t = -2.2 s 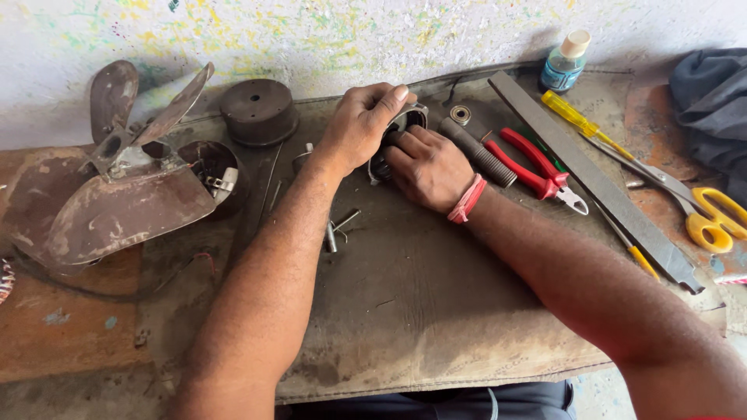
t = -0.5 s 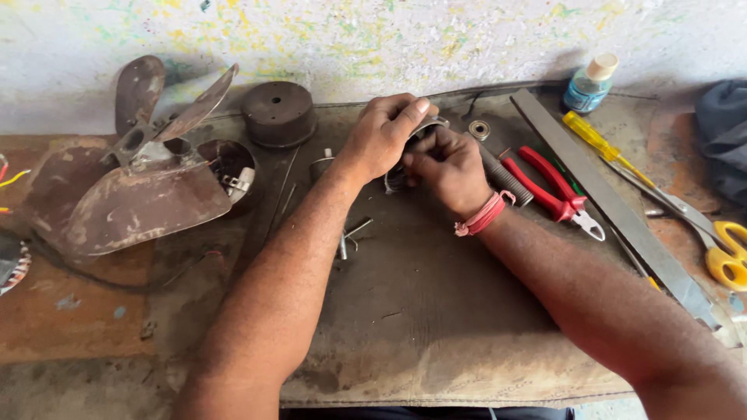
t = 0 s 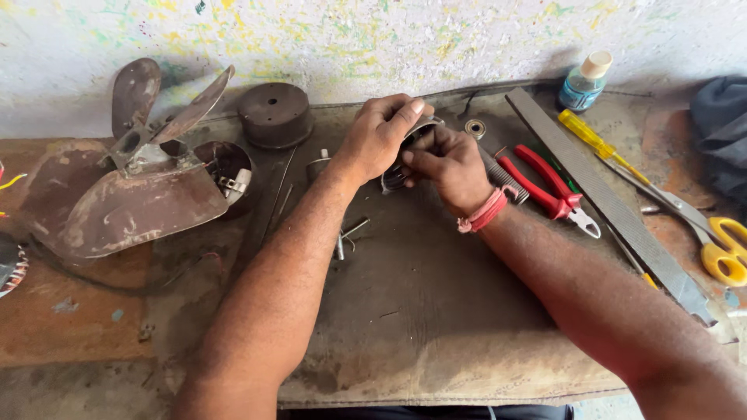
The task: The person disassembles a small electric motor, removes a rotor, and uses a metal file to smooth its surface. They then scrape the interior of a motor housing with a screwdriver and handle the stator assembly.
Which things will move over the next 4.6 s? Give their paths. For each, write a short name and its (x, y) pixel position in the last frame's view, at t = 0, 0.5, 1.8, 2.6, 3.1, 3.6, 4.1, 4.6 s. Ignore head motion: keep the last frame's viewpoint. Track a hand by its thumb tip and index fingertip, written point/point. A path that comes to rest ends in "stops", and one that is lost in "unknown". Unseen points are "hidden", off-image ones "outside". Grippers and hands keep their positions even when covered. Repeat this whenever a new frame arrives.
shallow round motor end cover: (411, 152) (408, 149) (416, 128) stops
left hand: (422, 103)/(428, 115) (432, 135)/(420, 123) (421, 113)/(412, 99) (417, 109)/(413, 101) (420, 115)/(414, 102) (424, 116)/(419, 100) (423, 118)/(418, 101) (419, 120)/(414, 101)
right hand: (409, 157)/(415, 155) (408, 179)/(403, 166) (408, 150)/(409, 144) (414, 163)/(408, 150) (405, 155)/(400, 143) (408, 143)/(404, 137) (412, 152)/(406, 141) (432, 163)/(431, 154)

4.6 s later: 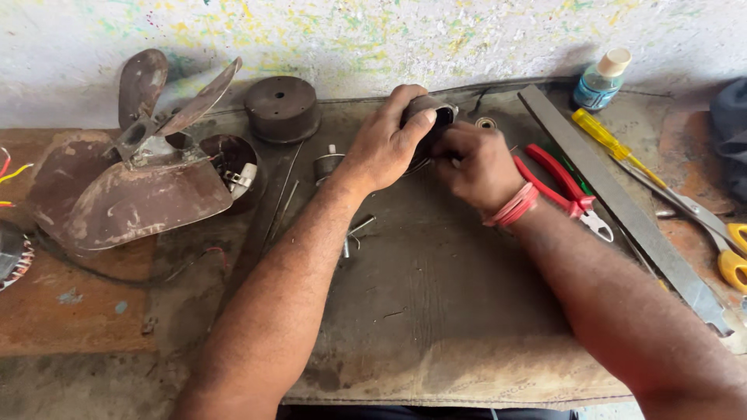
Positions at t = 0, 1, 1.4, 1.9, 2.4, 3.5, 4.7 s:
right hand: (442, 160)/(441, 150) (412, 177)/(405, 168) (443, 153)/(438, 146) (458, 138)/(459, 129) (425, 173)/(415, 157) (406, 179)/(399, 166) (418, 183)/(400, 168)

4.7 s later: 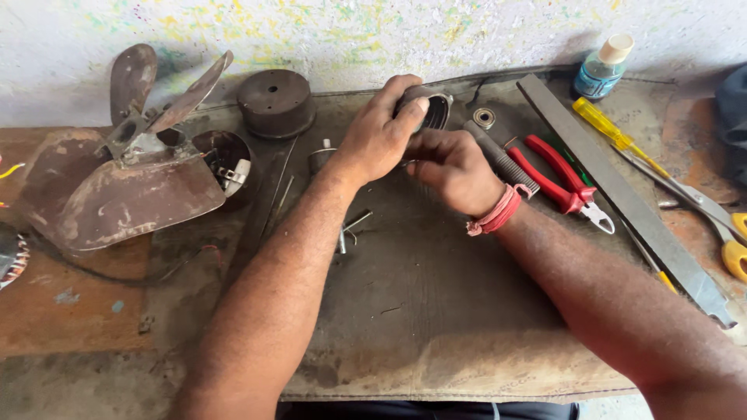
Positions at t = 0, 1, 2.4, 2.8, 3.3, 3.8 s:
yellow-handled screwdriver: (621, 140) (621, 140) (700, 109) (502, 171) (498, 173) (507, 167)
left hand: (423, 104)/(420, 81) (426, 110)/(422, 81) (431, 106)/(417, 73) (433, 105)/(418, 71) (444, 98)/(430, 67) (447, 96)/(438, 70)
right hand: (414, 176)/(396, 160) (438, 178)/(439, 169) (611, 144)/(622, 132) (455, 157)/(459, 144) (455, 156)/(452, 143) (454, 151)/(459, 144)

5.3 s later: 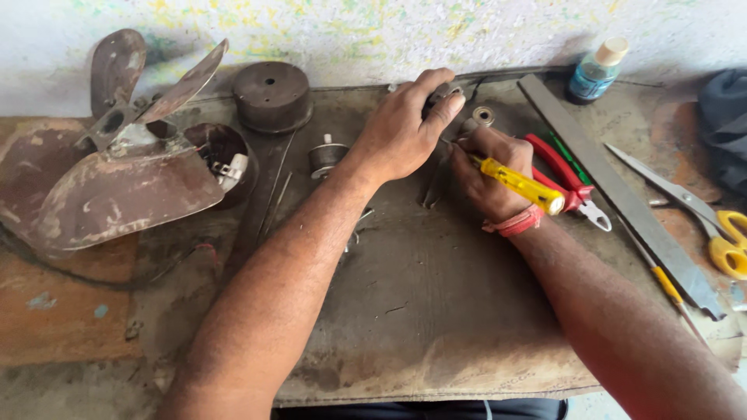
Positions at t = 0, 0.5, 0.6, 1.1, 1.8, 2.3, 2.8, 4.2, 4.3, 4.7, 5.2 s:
yellow-handled screwdriver: (503, 175) (521, 165) (508, 174) (515, 169) (517, 161) (508, 173) (505, 178) (518, 163) (519, 161) (510, 168) (509, 158)
left hand: (459, 100)/(448, 74) (458, 101)/(449, 75) (458, 101)/(449, 76) (459, 103)/(453, 79) (459, 103)/(450, 77) (459, 104)/(451, 79) (461, 104)/(454, 80) (450, 105)/(436, 85) (447, 109)/(433, 81) (439, 111)/(441, 77) (447, 117)/(451, 90)

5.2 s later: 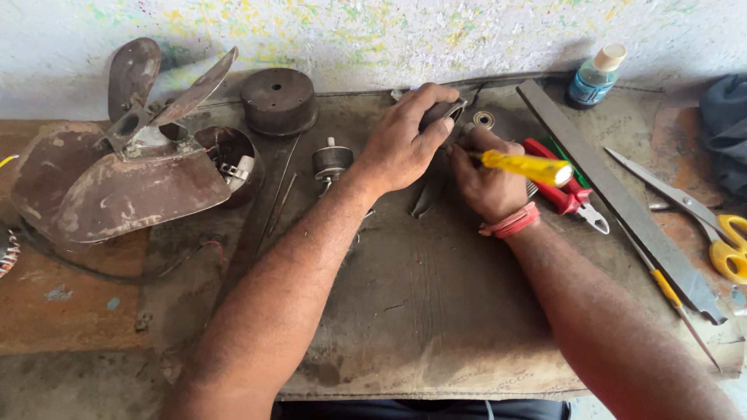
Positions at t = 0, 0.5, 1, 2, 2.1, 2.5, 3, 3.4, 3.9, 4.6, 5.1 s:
yellow-handled screwdriver: (508, 162) (510, 171) (514, 157) (508, 167) (493, 183) (494, 182) (504, 178) (504, 162) (537, 180) (523, 165) (520, 174)
left hand: (446, 122)/(450, 96) (447, 123)/(453, 96) (446, 124)/(452, 97) (445, 121)/(449, 96) (444, 120)/(448, 96) (445, 122)/(449, 96) (446, 120)/(451, 95) (449, 120)/(453, 96) (429, 103)/(415, 64) (457, 112)/(443, 105) (458, 111)/(442, 103)
right hand: (454, 153)/(462, 156) (447, 160)/(456, 164) (434, 174)/(440, 181) (448, 154)/(457, 157) (444, 162)/(455, 163) (445, 160)/(454, 161) (443, 166)/(453, 167) (436, 171)/(443, 177) (462, 164)/(460, 160) (455, 157)/(458, 163) (457, 154)/(463, 159)

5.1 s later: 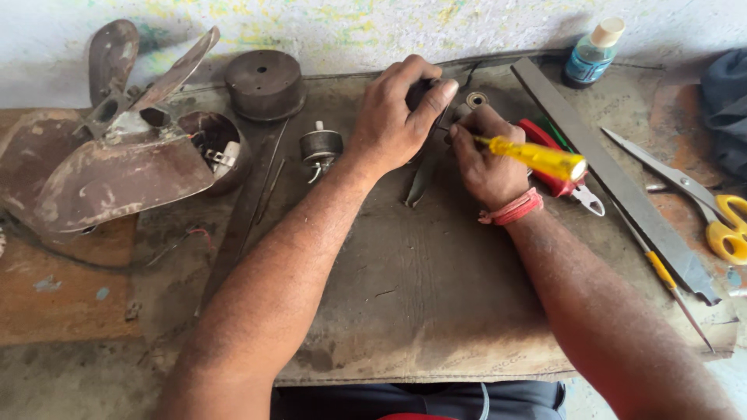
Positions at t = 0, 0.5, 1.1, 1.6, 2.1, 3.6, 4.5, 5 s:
shallow round motor end cover: (421, 110) (423, 112) (425, 132) stops
deep brown motor housing cup: (265, 84) (265, 84) (265, 84) (272, 79) (373, 41) (420, 121) (436, 118) (434, 122)
yellow-handled screwdriver: (517, 152) (671, 72) (627, 80) (557, 79) (464, 131) (607, 116) (479, 182) (504, 150)
left hand: (452, 85)/(436, 78) (414, 112)/(413, 62) (410, 92)/(395, 59) (313, 79)/(242, 45) (319, 12)/(353, 5) (425, 77)/(397, 107) (445, 91)/(434, 68) (451, 90)/(438, 70)
right hand: (453, 132)/(459, 138) (607, 90)/(621, 83) (618, 117)/(636, 91) (553, 117)/(578, 74) (466, 176)/(471, 110) (576, 106)/(540, 109) (445, 157)/(443, 145) (448, 144)/(446, 130)

